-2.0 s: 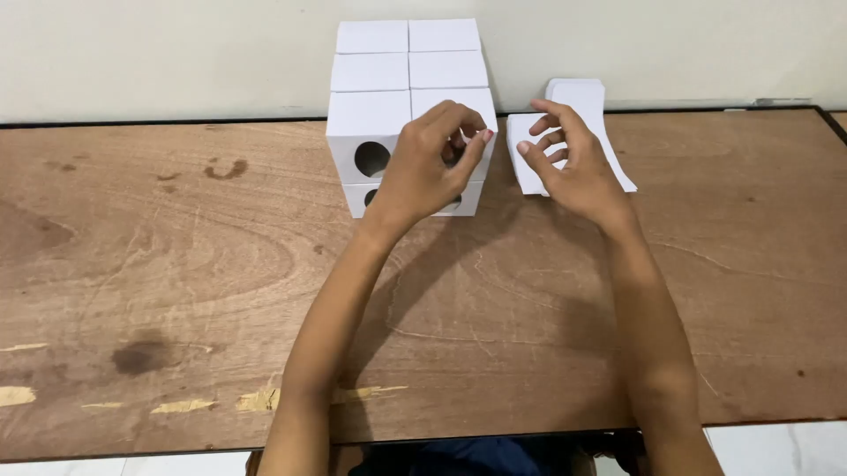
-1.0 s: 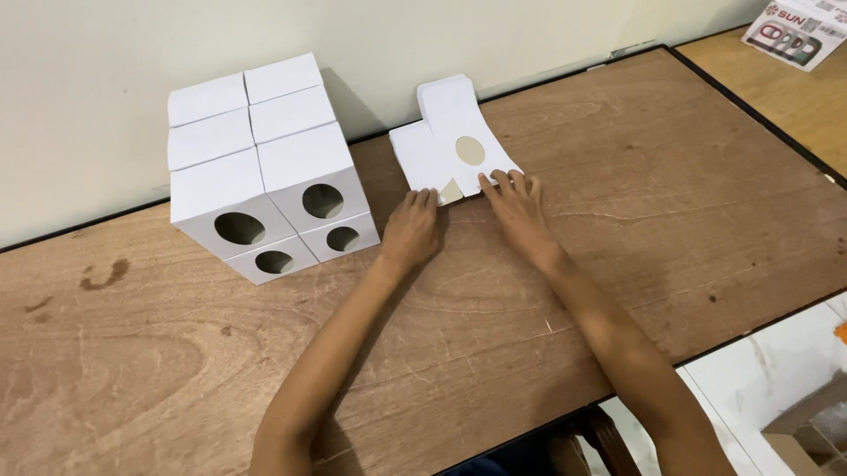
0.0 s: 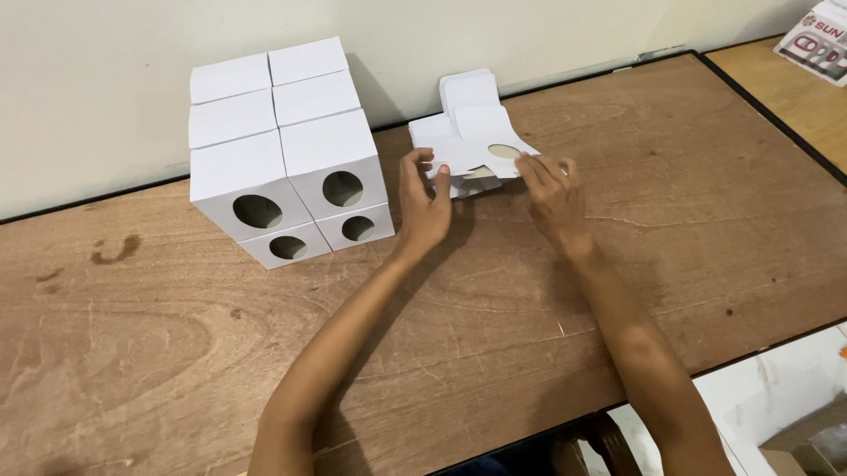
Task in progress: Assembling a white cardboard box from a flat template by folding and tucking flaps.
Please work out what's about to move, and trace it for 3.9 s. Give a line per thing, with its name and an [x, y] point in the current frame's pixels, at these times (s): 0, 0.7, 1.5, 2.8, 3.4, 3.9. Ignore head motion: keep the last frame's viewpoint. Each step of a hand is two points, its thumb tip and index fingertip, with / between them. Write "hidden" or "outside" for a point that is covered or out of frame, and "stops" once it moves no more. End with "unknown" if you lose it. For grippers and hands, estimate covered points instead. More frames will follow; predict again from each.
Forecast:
white cardboard box template: [476, 143] [342, 109] hidden hidden hidden [8, 277]
left hand: [442, 167]/[431, 153] [379, 157]/[410, 127] [355, 293]/[332, 230] [382, 350]/[342, 212] [332, 334]/[211, 100] [228, 177]/[241, 214]
right hand: [545, 174]/[519, 160] [467, 200]/[484, 141] [382, 285]/[376, 135] [381, 255]/[354, 164] [365, 235]/[339, 156] [357, 146]/[399, 112]

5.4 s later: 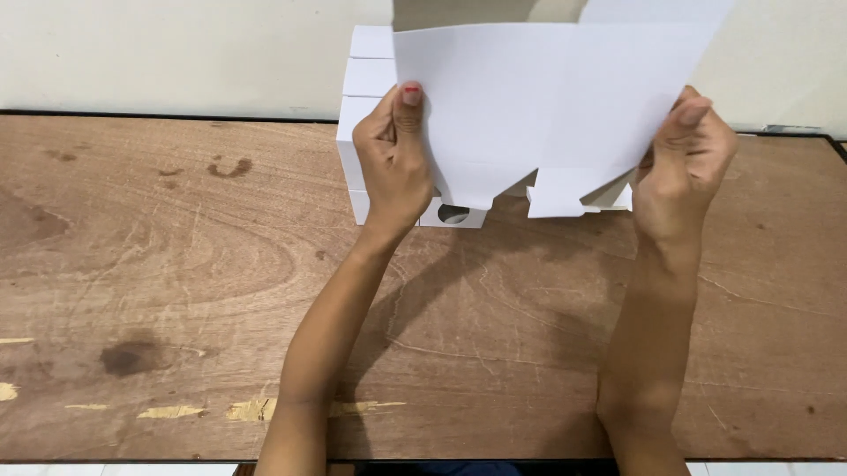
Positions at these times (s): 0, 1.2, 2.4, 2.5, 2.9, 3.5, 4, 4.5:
white cardboard box template: [545, 99] [565, 64] [521, 112] [564, 101] [623, 82] [660, 140] [544, 86] [576, 90]
left hand: [411, 90]/[412, 143] [411, 88]/[413, 150] [487, 129]/[476, 72] [472, 157]/[468, 52] [498, 144]/[515, 86] [560, 195]/[467, 93] [471, 129]/[453, 134] [497, 135]/[456, 86]
right hand: [696, 104]/[663, 158] [682, 104]/[664, 180] [530, 201]/[574, 131] [545, 189]/[592, 132] [618, 133]/[669, 177] [607, 205]/[645, 134] [540, 158]/[595, 162] [549, 150]/[568, 156]

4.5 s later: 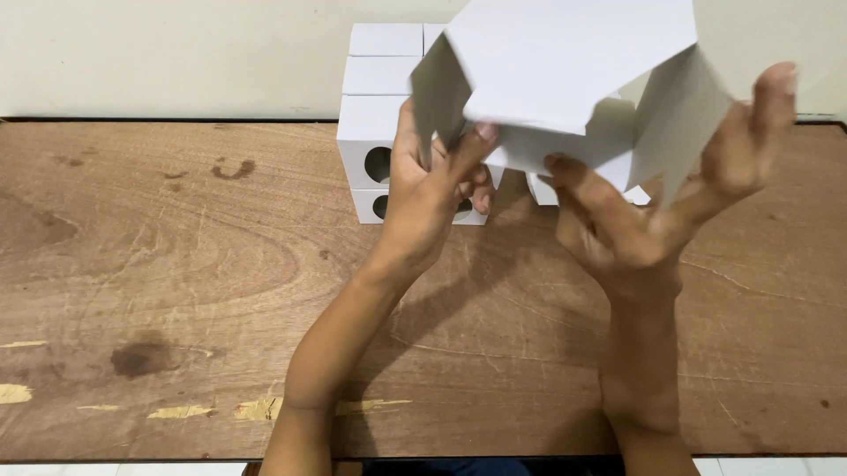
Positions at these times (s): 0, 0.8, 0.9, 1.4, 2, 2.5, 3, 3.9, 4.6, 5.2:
white cardboard box template: [572, 86] [560, 200] [561, 195] [554, 191] [556, 183] [554, 171] [553, 166] [545, 160] [535, 163] [537, 160]
left hand: [490, 135]/[451, 85] [542, 195]/[529, 220] [545, 199]/[522, 223] [538, 202]/[515, 221] [545, 250]/[513, 92] [552, 239]/[511, 93] [550, 236]/[506, 83] [516, 221]/[473, 65] [496, 217]/[462, 60] [493, 222]/[462, 57]
right hand: [546, 148]/[565, 153] [564, 190]/[582, 210] [567, 187]/[582, 217] [545, 199]/[555, 219] [551, 210]/[564, 216] [549, 195]/[548, 220] [570, 173]/[553, 212] [597, 151]/[581, 191] [586, 173]/[593, 186] [617, 166]/[629, 182]

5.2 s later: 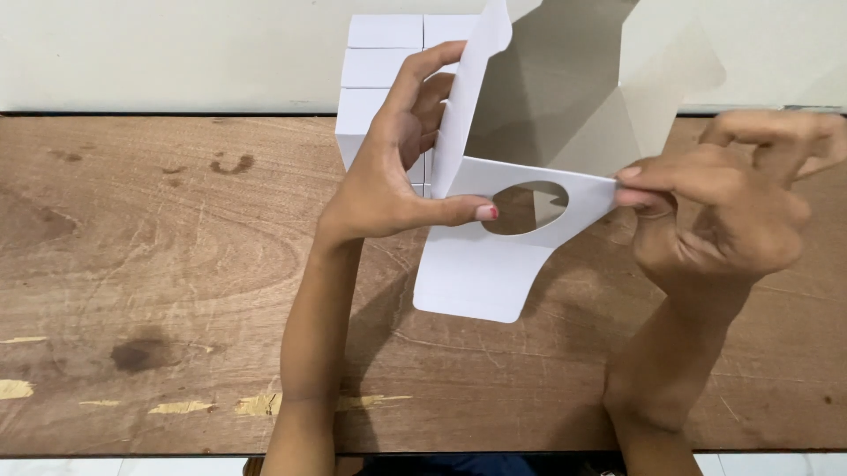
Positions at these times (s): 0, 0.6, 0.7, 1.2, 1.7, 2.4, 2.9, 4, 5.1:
white cardboard box template: [543, 152] [592, 144] [580, 162] [543, 160] [526, 145] [532, 162] [572, 159] [553, 140] [541, 144]
left hand: [497, 215]/[466, 47] [524, 306]/[524, 109] [463, 252]/[545, 115] [481, 132]/[507, 115] [497, 160]/[523, 128] [542, 253]/[544, 126] [542, 245]/[536, 114] [532, 212]/[498, 98] [522, 210]/[508, 97]
right hand: [624, 158]/[636, 175] [682, 93]/[703, 83] [678, 114]/[679, 86] [592, 129]/[575, 127] [560, 136]/[590, 84] [603, 118]/[589, 83] [645, 141]/[660, 198] [644, 152]/[661, 213] [612, 180]/[650, 233]

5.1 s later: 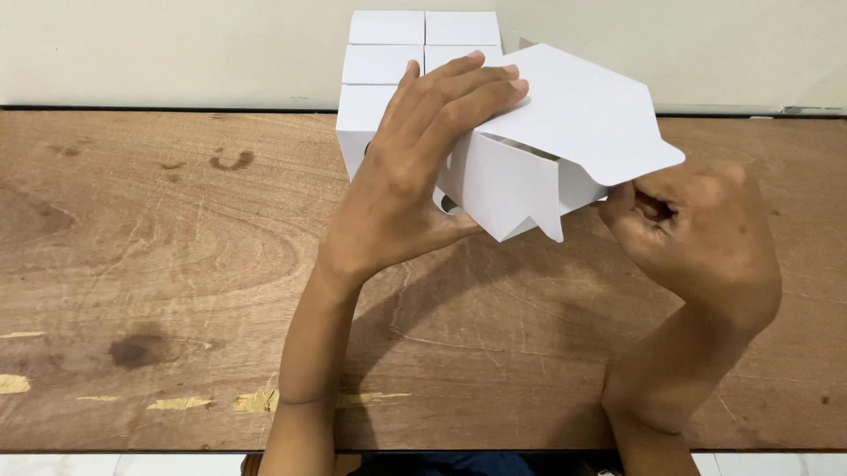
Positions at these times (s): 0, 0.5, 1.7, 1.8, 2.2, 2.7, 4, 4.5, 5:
white cardboard box template: [545, 143] [553, 153] [588, 196] [594, 186] [617, 184] [591, 182] [577, 158] [598, 148] [621, 138]
left hand: [526, 208]/[514, 95] [520, 238]/[522, 105] [523, 279]/[525, 115] [536, 285]/[515, 103] [556, 290]/[583, 183] [524, 163]/[532, 136] [472, 128]/[513, 92] [507, 135]/[528, 112] [528, 144]/[537, 160]
right hand: [615, 179]/[653, 233] [632, 175]/[660, 235] [681, 131]/[664, 162] [693, 120]/[677, 145] [737, 118]/[728, 148] [706, 169]/[687, 155] [606, 185]/[600, 177] [645, 163]/[634, 164] [680, 159]/[666, 158]

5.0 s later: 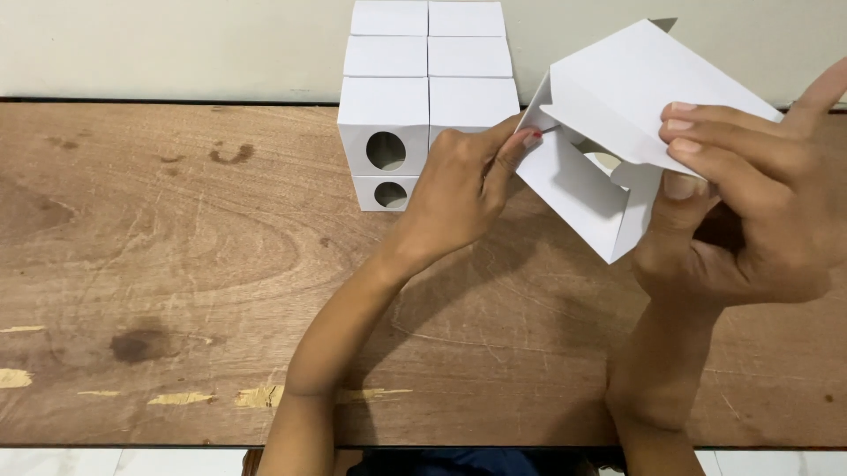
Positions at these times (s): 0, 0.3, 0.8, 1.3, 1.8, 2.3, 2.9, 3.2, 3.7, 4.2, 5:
white cardboard box template: [629, 132] [632, 133] [652, 122] [576, 105] [550, 95] [541, 100] [551, 110] [548, 108] [548, 106] [544, 113] [543, 115]
left hand: [532, 138]/[541, 154] [521, 142]/[534, 133] [527, 145]/[543, 113] [541, 152]/[486, 49] [482, 117]/[423, 35] [475, 107]/[456, 33] [518, 127]/[482, 34] [526, 132]/[497, 46] [529, 127]/[491, 60] [522, 122]/[477, 53] [512, 119]/[498, 80]
right hand: [691, 154]/[676, 153] [693, 151]/[681, 151] [775, 144]/[757, 125] [622, 127]/[665, 90] [584, 150]/[659, 62] [604, 168]/[637, 77] [606, 172]/[625, 111] [570, 189]/[599, 165] [586, 158]/[616, 173] [582, 139]/[606, 133] [548, 154]/[570, 137]

